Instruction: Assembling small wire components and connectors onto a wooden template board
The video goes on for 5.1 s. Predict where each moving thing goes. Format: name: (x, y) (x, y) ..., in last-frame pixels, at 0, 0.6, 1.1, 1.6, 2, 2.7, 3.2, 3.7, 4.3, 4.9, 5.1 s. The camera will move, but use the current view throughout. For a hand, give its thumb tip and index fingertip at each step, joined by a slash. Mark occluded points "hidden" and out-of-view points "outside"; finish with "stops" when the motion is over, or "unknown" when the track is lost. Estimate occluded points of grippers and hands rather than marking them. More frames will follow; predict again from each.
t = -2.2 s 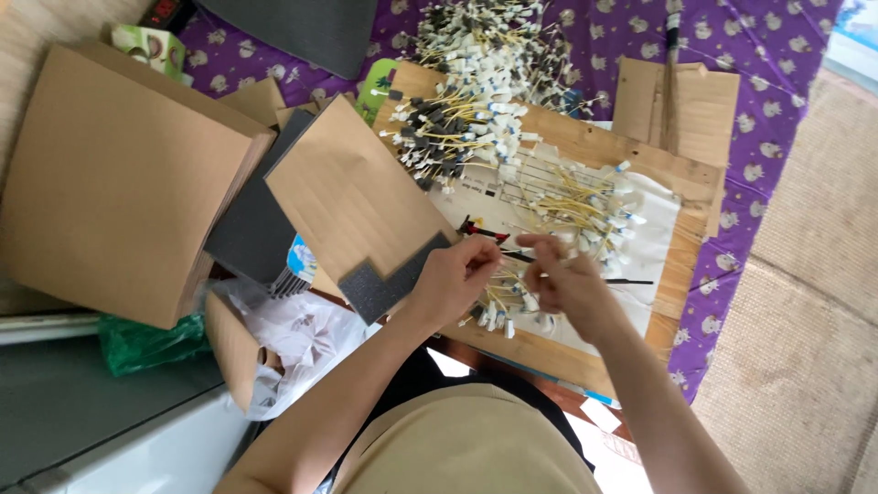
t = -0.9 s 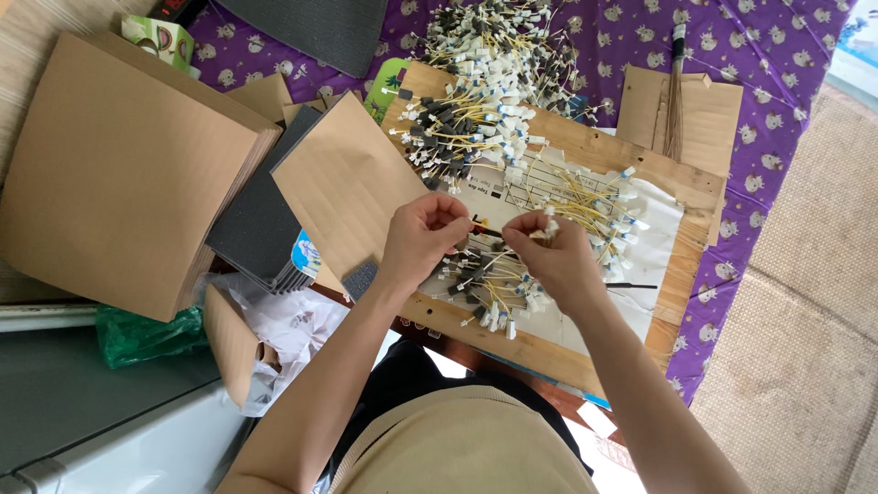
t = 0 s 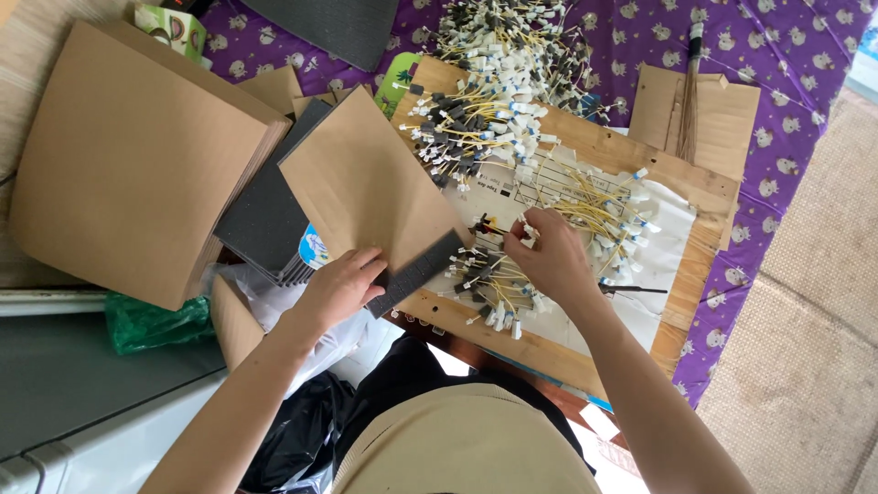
yellow wire harness with white connectors: (521, 233) (529, 229) (533, 230) (536, 231) (544, 244) (548, 253) (548, 256) (536, 258) (536, 275) (524, 234) (522, 234)
small black foam piece: hidden (428, 255) (501, 238) (500, 236) (510, 245) (515, 247) (510, 260) hidden hidden hidden hidden
left hand: (377, 290)/(382, 265) (424, 271)/(414, 263) (500, 242)/(492, 240) (500, 235)/(489, 265) (500, 218)/(514, 234) (490, 219)/(506, 203) (507, 252)/(512, 211) (508, 259)/(518, 242) (532, 247)/(536, 243) (434, 227)/(436, 226) (370, 289)/(378, 263)
right hand: (507, 237)/(518, 241) (516, 243)/(515, 230) (515, 241)/(517, 231) (520, 235)/(523, 233) (522, 252)/(527, 253) (530, 259)/(529, 261) (521, 264)/(523, 265) (577, 214)/(570, 198) (515, 276)/(502, 294) (507, 242)/(511, 232) (508, 241)/(512, 232)

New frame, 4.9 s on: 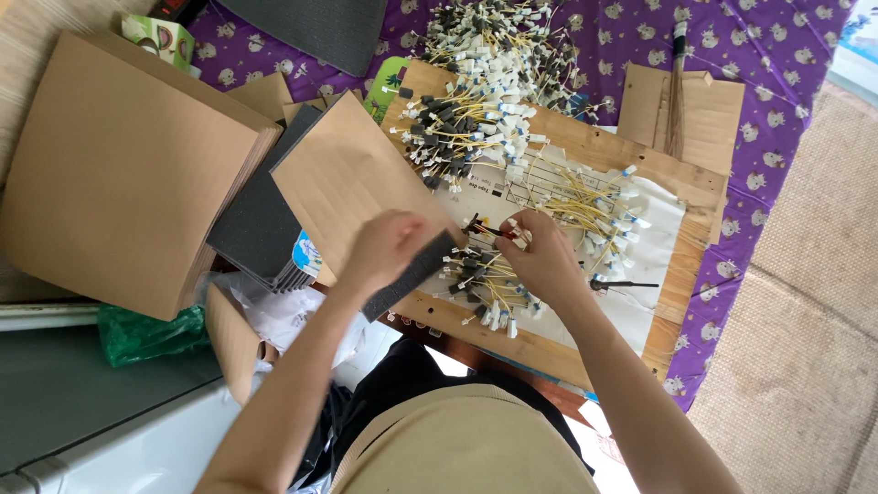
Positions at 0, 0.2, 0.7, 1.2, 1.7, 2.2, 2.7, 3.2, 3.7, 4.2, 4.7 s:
yellow wire harness with white connectors: (516, 235) (514, 234) (512, 234) (515, 235) (515, 233) (517, 234) (521, 230) (530, 247) (518, 246) (527, 268) (534, 272)
small black foam piece: hidden hidden hidden (358, 298) (457, 254) (489, 240) (488, 229) (501, 253) (494, 240) hidden hidden
left hand: (426, 230)/(429, 229) (364, 293)/(372, 267) (361, 299)/(364, 280) (359, 305)/(354, 291) (456, 265)/(451, 261) (493, 239)/(482, 246) (481, 231)/(494, 255) (501, 258)/(504, 206) (466, 209)/(476, 179) (493, 259)/(491, 207) (517, 250)/(515, 230)
right hand: (499, 242)/(503, 232) (500, 242)/(504, 232) (502, 243)/(503, 234) (503, 245)/(505, 237) (508, 248)/(508, 238) (508, 247)/(509, 239) (511, 235)/(510, 230) (517, 249)/(518, 247) (511, 253)/(508, 252) (520, 240)/(501, 251) (511, 255)/(513, 282)

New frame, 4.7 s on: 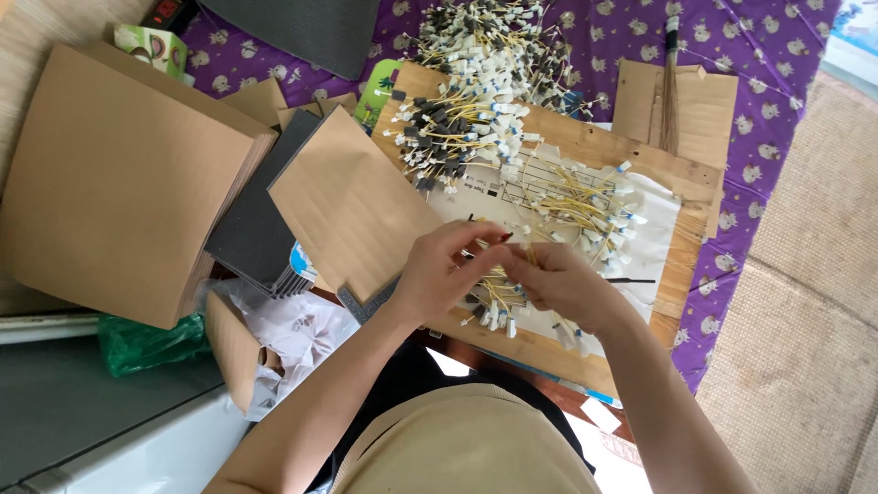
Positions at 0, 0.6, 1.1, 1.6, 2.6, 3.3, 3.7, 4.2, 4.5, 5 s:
yellow wire harness with white connectors: (527, 272) (508, 227) (505, 234) (505, 234) (511, 233) (512, 234) (509, 232) (516, 244) stops
small black foam piece: hidden hidden hidden (435, 257) (481, 244) (485, 239) (488, 239) (485, 238) (487, 238) (490, 248)
left hand: (509, 250)/(507, 231) (467, 200)/(459, 222) (433, 245)/(445, 228) (434, 270)/(439, 244) (485, 255)/(470, 255) (489, 242)/(475, 249) (492, 239)/(470, 263) (474, 210)/(496, 229) (490, 254)/(480, 195) (481, 247)/(475, 186)
right hand: (504, 255)/(507, 282) (490, 234)/(491, 229) (495, 241)/(495, 234) (495, 244)/(497, 237) (495, 244)/(497, 236) (496, 244)/(497, 236) (501, 240)/(501, 234) (500, 243)/(502, 238) (507, 244)/(504, 241) (503, 255)/(498, 254)

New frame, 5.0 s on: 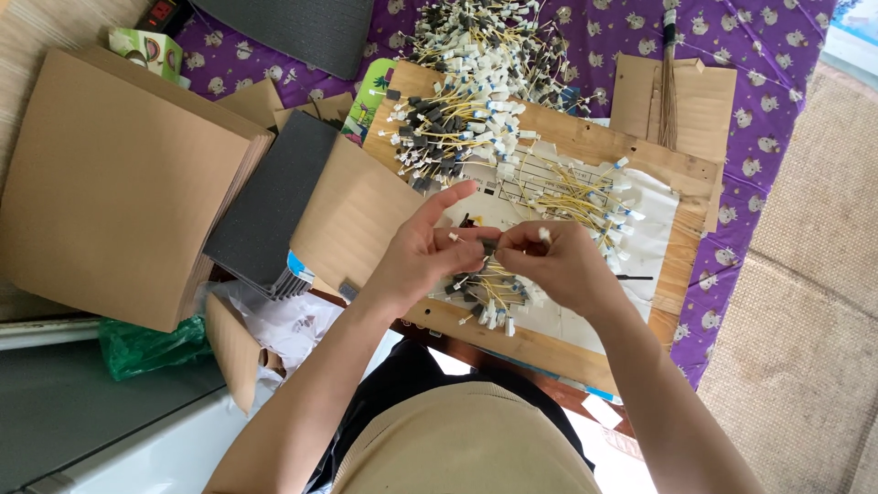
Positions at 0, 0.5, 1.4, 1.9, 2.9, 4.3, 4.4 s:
yellow wire harness with white connectors: (516, 247) (512, 255) (488, 227) (480, 230) (486, 233) (495, 231) (496, 233)
small black foam piece: hidden hidden hidden hidden (370, 297) (481, 219) (489, 215)
left hand: (479, 247)/(472, 186) (483, 260)/(486, 240) (447, 209)/(451, 207) (433, 224)/(437, 224) (388, 304)/(364, 290) (460, 205)/(491, 238) (463, 205)/(489, 228)
right hand: (502, 255)/(497, 254) (571, 197)/(556, 196) (484, 231)/(478, 224) (484, 236)/(475, 221) (491, 240)/(488, 202) (497, 233)/(498, 237) (501, 235)/(503, 239)

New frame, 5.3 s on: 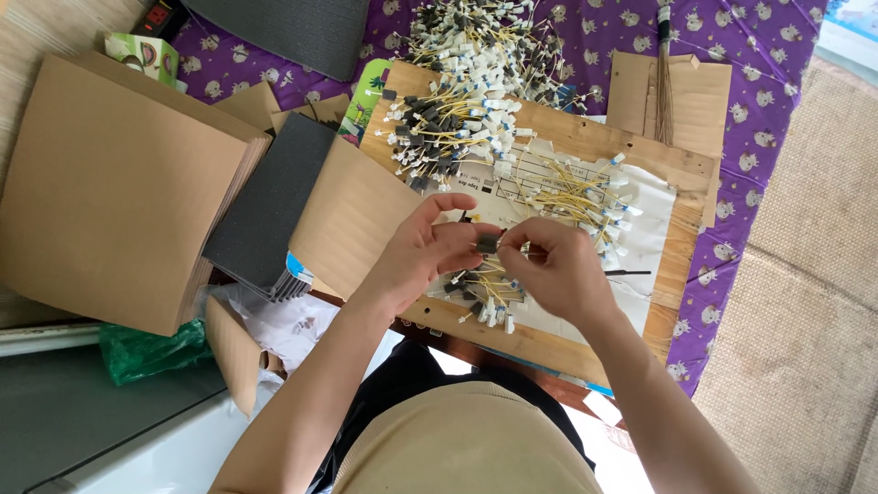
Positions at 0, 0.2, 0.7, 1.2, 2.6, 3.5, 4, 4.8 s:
brown backing sheet with black foam strips: (354, 222) (354, 222) (354, 222) (353, 213) (277, 166) stops
yellow wire harness with white connectors: hidden hidden hidden (568, 194) (500, 225) (496, 230) (505, 220) (503, 234)
small black foam piece: hidden hidden hidden hidden (407, 233) (476, 231) stops
left hand: (471, 231)/(472, 205) (490, 268)/(482, 215) (485, 266)/(491, 258) (421, 245)/(431, 210) (416, 242)/(400, 232) (486, 235)/(474, 243) (472, 242)/(484, 267) (462, 225)/(474, 211)
right hand: (508, 250)/(505, 252) (504, 248)/(498, 256) (573, 183)/(571, 178) (569, 194)/(569, 185) (501, 228)/(502, 224) (507, 235)/(497, 231) (503, 222)/(504, 222) (504, 241)/(499, 241)

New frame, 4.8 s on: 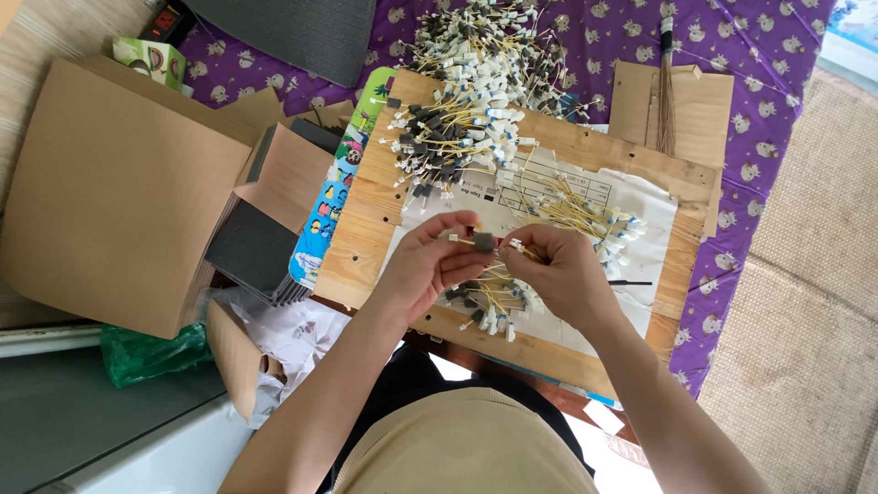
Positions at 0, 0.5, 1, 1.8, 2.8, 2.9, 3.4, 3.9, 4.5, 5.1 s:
brown backing sheet with black foam strips: (283, 173) (283, 173) (283, 173) (283, 173) (261, 181) (265, 179) outside (429, 184) (471, 207) (455, 245)
yellow wire harness with white connectors: (505, 244) (524, 257) (513, 291) (466, 251) hidden hidden hidden hidden hidden hidden
small black foam piece: (483, 243) (481, 265) hidden hidden hidden hidden hidden hidden hidden hidden
left hand: (464, 234)/(476, 221) (484, 277)/(496, 218) (458, 268)/(467, 260) (439, 264)/(441, 258) (210, 176)/(221, 184) (213, 176)/(227, 178) outside (306, 153)/(308, 164) (389, 109)/(430, 65) (419, 136)/(451, 91)
right hand: (506, 252)/(501, 251) (501, 266)/(497, 267) (522, 280)/(529, 325) (483, 243)/(476, 218) (517, 262)/(505, 229) (529, 261)/(513, 228) (526, 252)/(520, 230) (513, 224)/(508, 232) (503, 263)/(503, 286) (472, 333)/(488, 335)

